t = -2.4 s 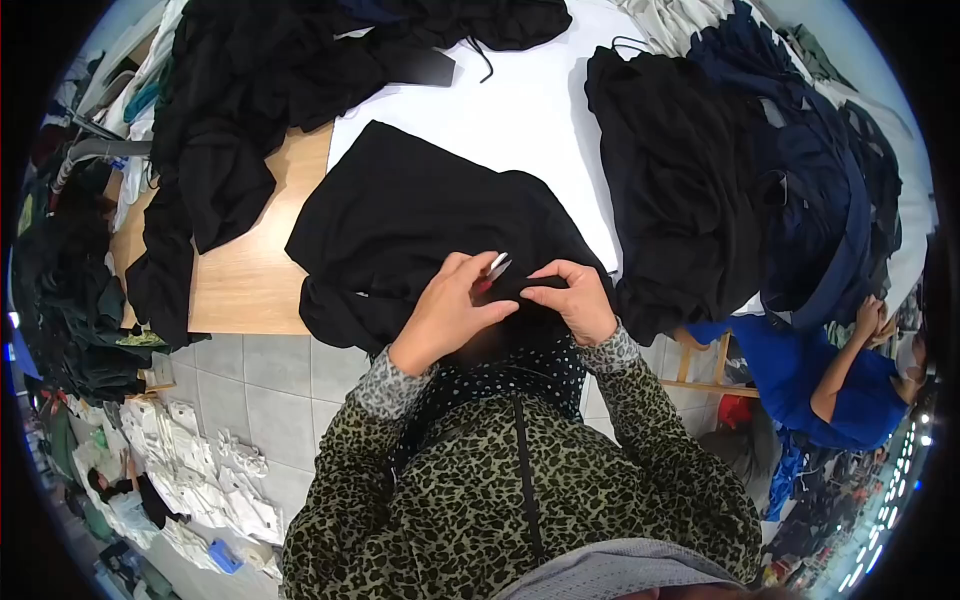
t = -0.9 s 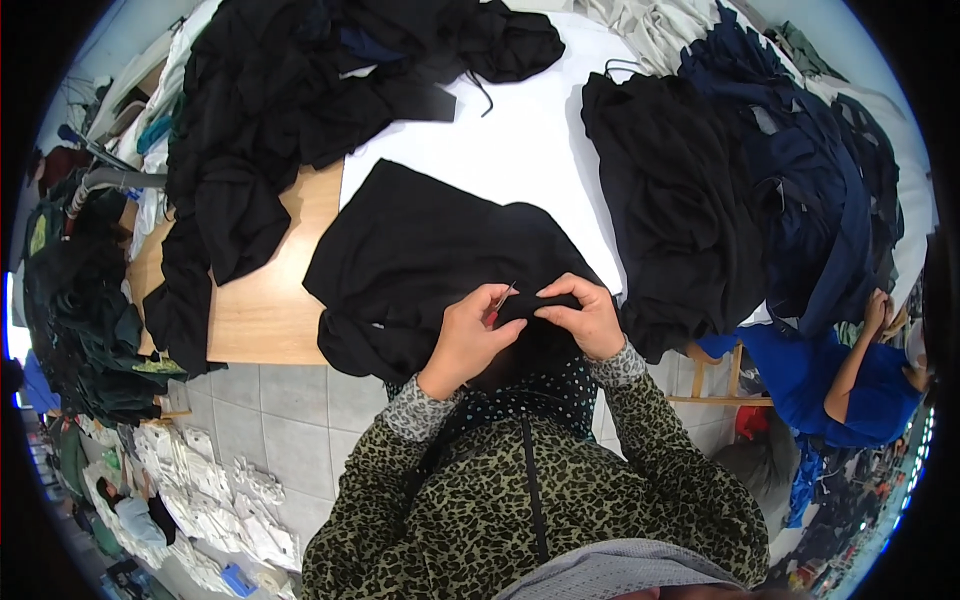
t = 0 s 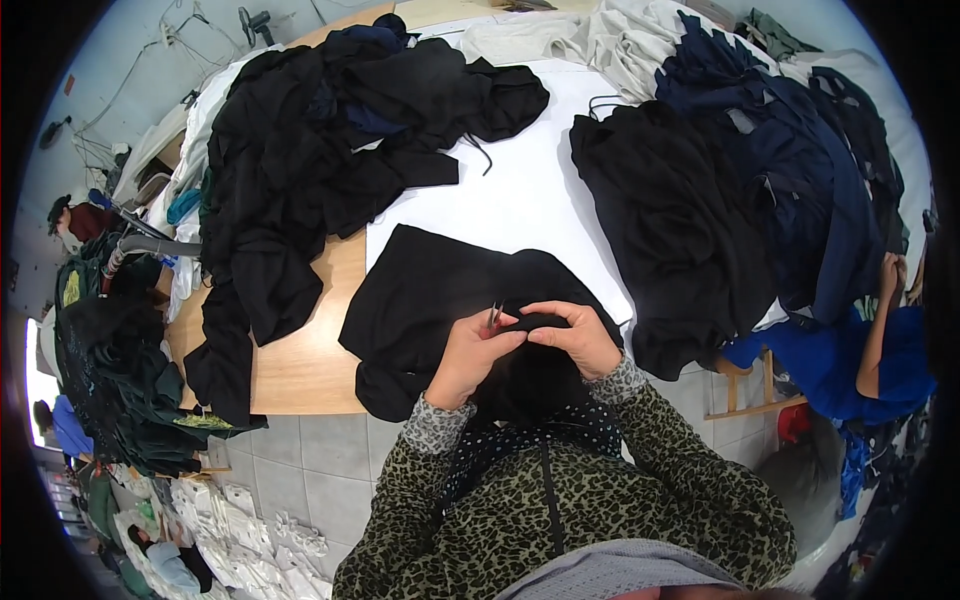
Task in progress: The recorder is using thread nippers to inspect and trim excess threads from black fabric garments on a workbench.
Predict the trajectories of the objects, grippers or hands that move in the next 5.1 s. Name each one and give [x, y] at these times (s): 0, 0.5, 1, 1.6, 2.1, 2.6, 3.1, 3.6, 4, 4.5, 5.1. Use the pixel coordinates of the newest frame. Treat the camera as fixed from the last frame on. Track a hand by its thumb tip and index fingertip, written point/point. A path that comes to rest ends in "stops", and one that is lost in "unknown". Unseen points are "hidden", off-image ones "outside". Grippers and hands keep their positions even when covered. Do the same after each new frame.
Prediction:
thread nippers: [495, 316] [512, 309] [533, 321] [536, 320] [538, 322] [508, 318] [504, 318] [507, 312] [551, 313] [528, 302] [513, 314]
left hand: [521, 335]/[519, 325] [518, 329]/[507, 294] [540, 334]/[518, 315] [543, 335]/[520, 313] [547, 337]/[528, 314] [535, 337]/[527, 313] [527, 328]/[525, 323] [525, 321]/[520, 322] [550, 312]/[548, 302] [548, 308]/[545, 312] [538, 317]/[535, 313]
right hand: [531, 332]/[525, 316] [535, 325]/[539, 312] [544, 320]/[548, 301] [543, 322]/[548, 302] [544, 323]/[548, 302] [550, 328]/[547, 308] [581, 303]/[559, 304] [586, 294]/[567, 292] [573, 305]/[570, 313] [580, 302]/[574, 307] [592, 299]/[574, 301]

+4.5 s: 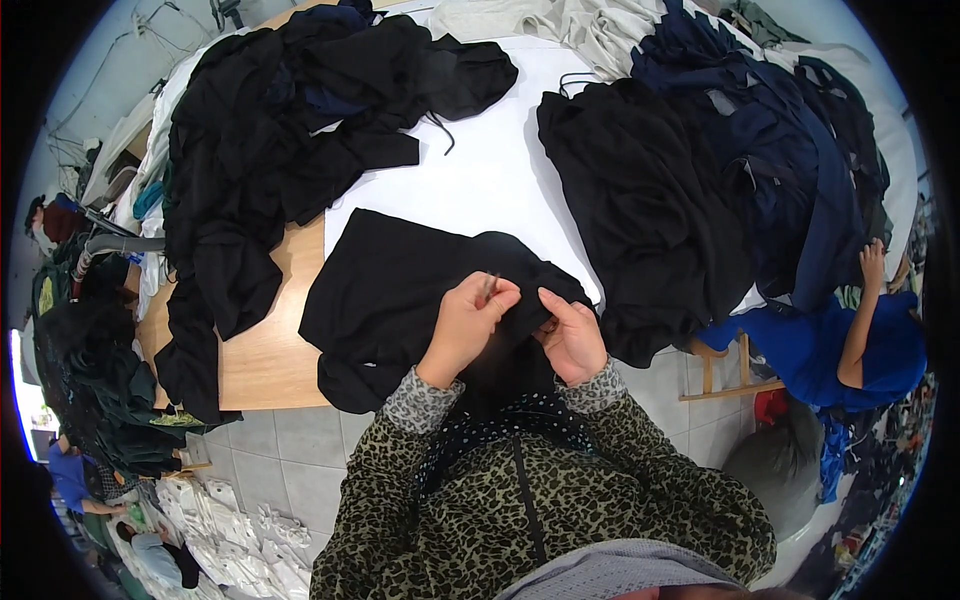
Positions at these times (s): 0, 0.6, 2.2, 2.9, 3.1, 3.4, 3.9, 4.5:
thread nippers: [490, 288] [475, 301] [476, 321] [482, 317] [481, 308] [473, 314] [520, 312] [519, 305]
left hand: [512, 294]/[509, 298] [502, 304]/[499, 299] [510, 323]/[506, 304] [514, 322]/[508, 313] [514, 324]/[510, 314] [508, 329]/[502, 301] [524, 313]/[521, 310] [518, 311]/[513, 303]
right hand: [546, 288]/[540, 293] [559, 284]/[540, 286] [533, 318]/[527, 284] [529, 319]/[530, 309] [526, 320]/[523, 308] [537, 314]/[532, 306] [528, 320]/[529, 308] [527, 326]/[525, 316]

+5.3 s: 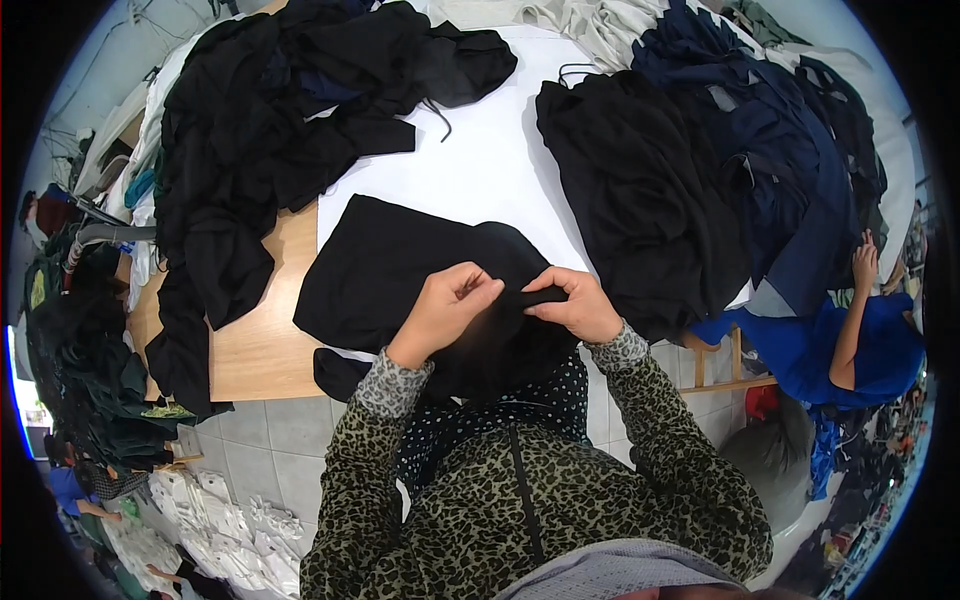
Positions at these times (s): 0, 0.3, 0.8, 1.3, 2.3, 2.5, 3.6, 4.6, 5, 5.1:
black garment with logo: [426, 265] [432, 272] [432, 272] [430, 274] [440, 286] [436, 288] [489, 201] [503, 239] stops
thread nippers: [463, 289] [492, 304] [489, 303] [469, 306] [487, 338] [494, 326] [341, 189] [423, 327] [427, 329] [431, 330]
left hand: [499, 295]/[488, 297] [523, 301]/[515, 292] [520, 318]/[512, 283] [505, 313]/[503, 290] [523, 344]/[488, 316] [504, 327]/[489, 306] [359, 219]/[378, 186] [425, 311]/[431, 306] [431, 303]/[430, 300] [433, 304]/[432, 301]
right hand: [531, 312]/[527, 297] [534, 305]/[532, 287] [535, 305]/[534, 292] [535, 305]/[538, 279] [554, 276]/[551, 279] [552, 279]/[547, 278] [693, 179]/[693, 134] [589, 261]/[570, 262] [598, 264]/[582, 268] [597, 265]/[580, 268]

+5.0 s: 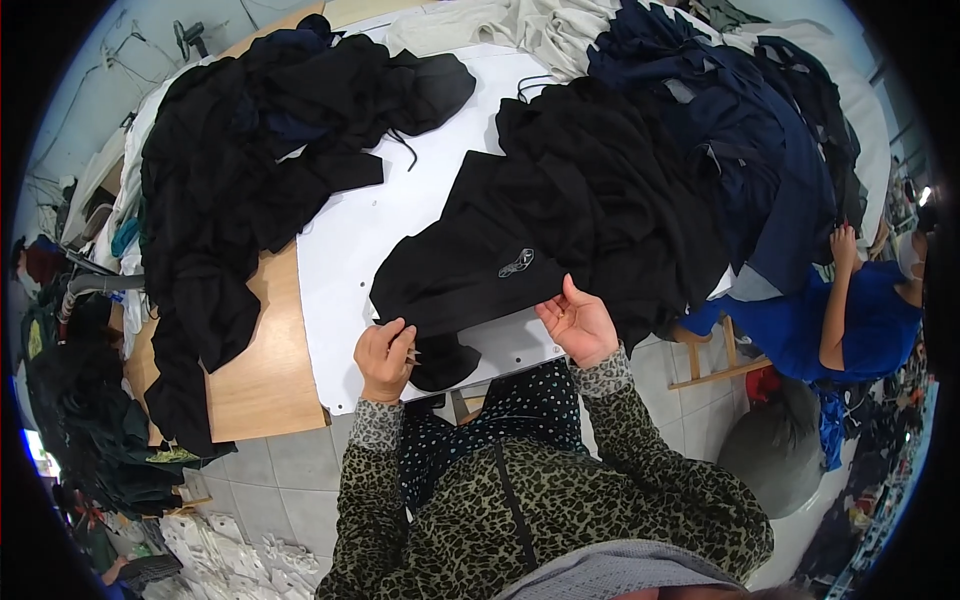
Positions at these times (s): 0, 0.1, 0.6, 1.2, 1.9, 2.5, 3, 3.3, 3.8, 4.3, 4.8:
thread nippers: [410, 355] [413, 356] [414, 359] [424, 357] [499, 348] [499, 338] [484, 319] [484, 317] hidden hidden hidden
left hand: [410, 330]/[409, 327] [413, 331]/[411, 328] [414, 332]/[413, 329] [423, 332]/[424, 328] [496, 337]/[491, 320] [494, 333]/[504, 314] [511, 314]/[506, 308] [510, 313]/[508, 309] [510, 314]/[510, 304] [501, 302]/[501, 305] [503, 308]/[503, 306]
right hand: [570, 274]/[555, 279] [570, 274]/[553, 280] [572, 275]/[550, 276] [577, 274]/[557, 268] [571, 285]/[553, 282] [542, 307]/[549, 286] [532, 313]/[547, 294] [535, 313]/[548, 296] [539, 307]/[546, 295] [534, 308]/[547, 295] [544, 306]/[559, 293]

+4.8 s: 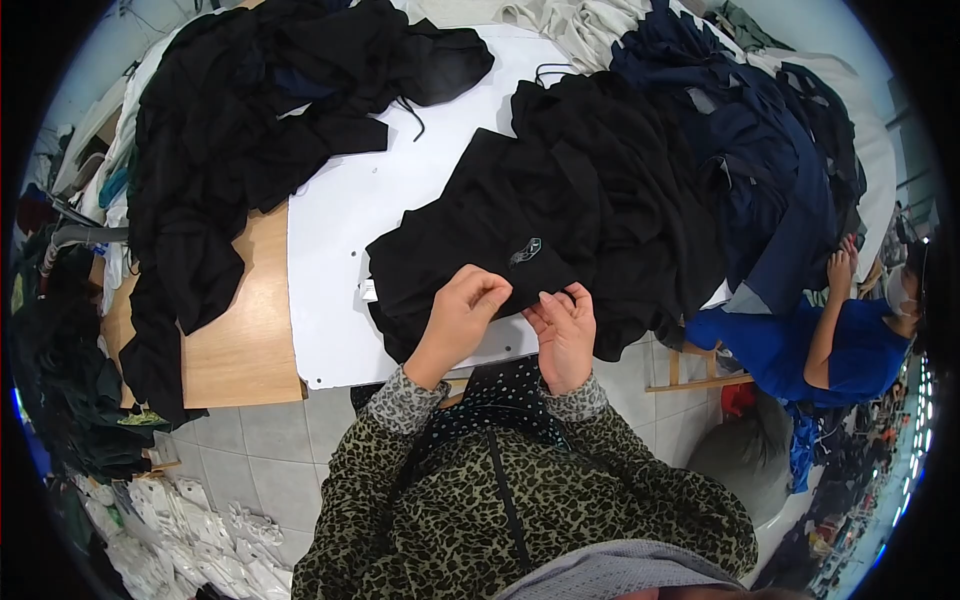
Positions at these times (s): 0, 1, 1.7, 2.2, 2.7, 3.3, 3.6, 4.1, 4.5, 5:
thread nippers: hidden hidden [510, 303] [503, 307] [510, 308] [484, 307] [440, 303] [439, 328] [455, 330] [480, 327]
left hand: [505, 292]/[505, 290] [514, 297]/[510, 292] [516, 295]/[511, 284] [507, 323]/[496, 288] [512, 324]/[501, 297] [477, 312]/[475, 297] [454, 306]/[446, 291] [445, 320]/[439, 312] [461, 325]/[457, 317] [501, 319]/[502, 300]
right hand: [546, 295]/[561, 282] [536, 297]/[560, 279] [523, 298]/[523, 290] [538, 288]/[531, 283] [540, 290]/[532, 285] [558, 293]/[548, 290] [506, 379]/[501, 373] [566, 276]/[542, 274] [542, 296]/[535, 279] [522, 311]/[534, 281]

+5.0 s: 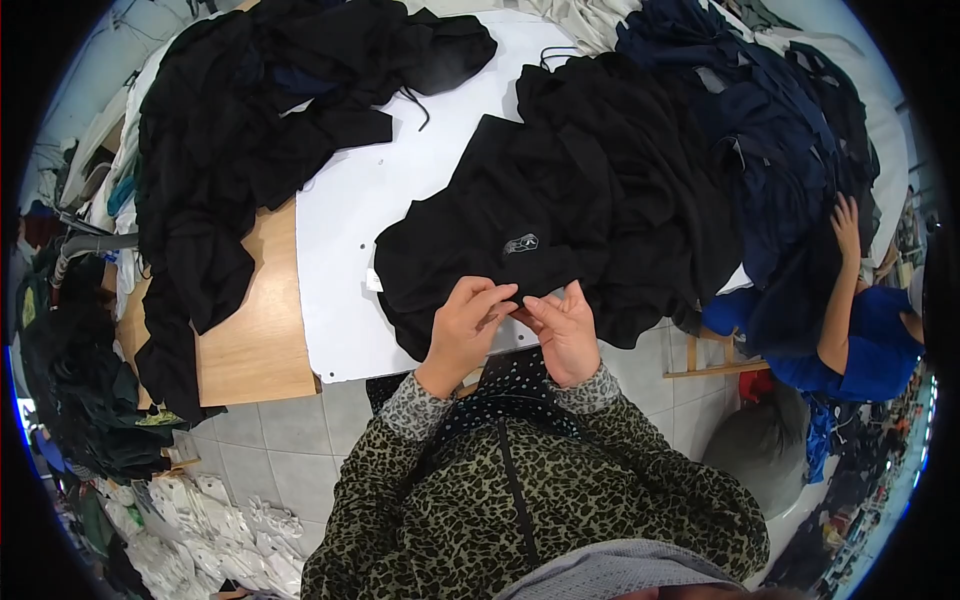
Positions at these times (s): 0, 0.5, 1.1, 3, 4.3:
thread nippers: [489, 316] [488, 316] [503, 303] [481, 321] [523, 317]
left hand: [511, 309]/[511, 289] [505, 300]/[503, 296] [502, 319]/[492, 287] [477, 311]/[485, 303] [514, 312]/[526, 300]
right hand: [531, 300]/[544, 269] [535, 298]/[545, 291] [543, 293]/[539, 289] [559, 275]/[546, 270] [547, 287]/[556, 298]

